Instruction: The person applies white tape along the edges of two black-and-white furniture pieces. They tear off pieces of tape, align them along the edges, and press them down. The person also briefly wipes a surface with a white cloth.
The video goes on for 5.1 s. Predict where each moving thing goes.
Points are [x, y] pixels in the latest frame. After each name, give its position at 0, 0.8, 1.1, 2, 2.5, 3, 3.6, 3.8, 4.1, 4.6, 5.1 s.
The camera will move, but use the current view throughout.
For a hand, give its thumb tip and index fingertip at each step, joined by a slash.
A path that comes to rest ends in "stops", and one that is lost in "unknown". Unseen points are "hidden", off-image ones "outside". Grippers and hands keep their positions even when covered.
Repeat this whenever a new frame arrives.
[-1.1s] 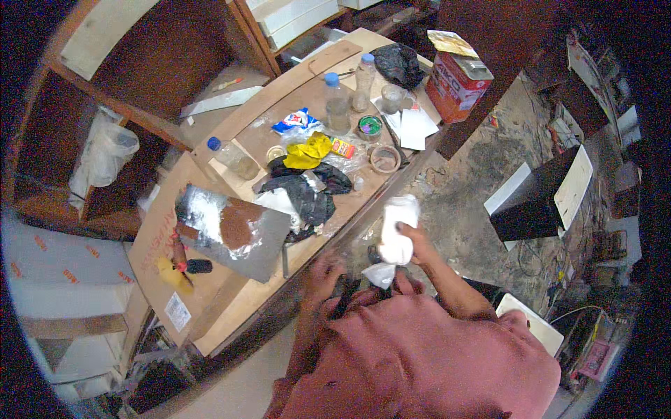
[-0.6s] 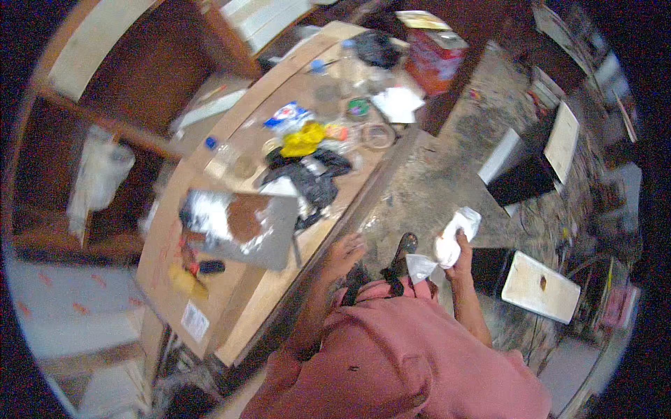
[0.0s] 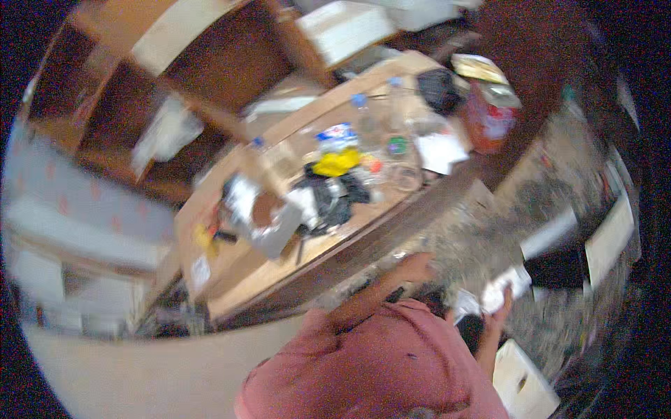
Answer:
white plastic bag of powder: [501, 291] [498, 269] [479, 280] [472, 278] [475, 283] stops
small metal scraper: hidden [243, 207] [235, 202] [293, 210] [471, 246] [472, 248] [481, 243] [483, 253] [482, 257] [481, 256] [469, 255]
left hand: [429, 275]/[433, 261] [248, 212]/[247, 207] [236, 203]/[235, 198] [305, 208]/[304, 192] [469, 253]/[480, 236] [473, 252]/[479, 237] [482, 259]/[483, 248] [483, 261]/[486, 250] [484, 273]/[487, 263] [480, 277]/[486, 266] [466, 241]/[470, 249]
right hand: [508, 285]/[499, 278] [507, 264]/[497, 257] [488, 275]/[480, 267] [474, 271]/[483, 258] [476, 276]/[487, 264] [478, 274]/[486, 262] [483, 273]/[487, 261] [491, 270]/[488, 261] [495, 269]/[491, 261] [497, 273]/[489, 265] [477, 272]/[480, 265]

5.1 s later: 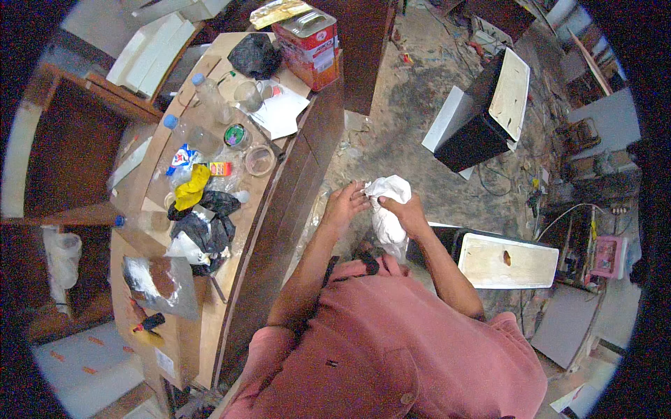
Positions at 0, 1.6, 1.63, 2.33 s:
white plastic bag of powder: [389, 213] [388, 200] [388, 200] [409, 214]
right hand: [382, 201]/[382, 192] [380, 192]/[384, 187] [381, 192]/[384, 187] [411, 198]/[407, 184]

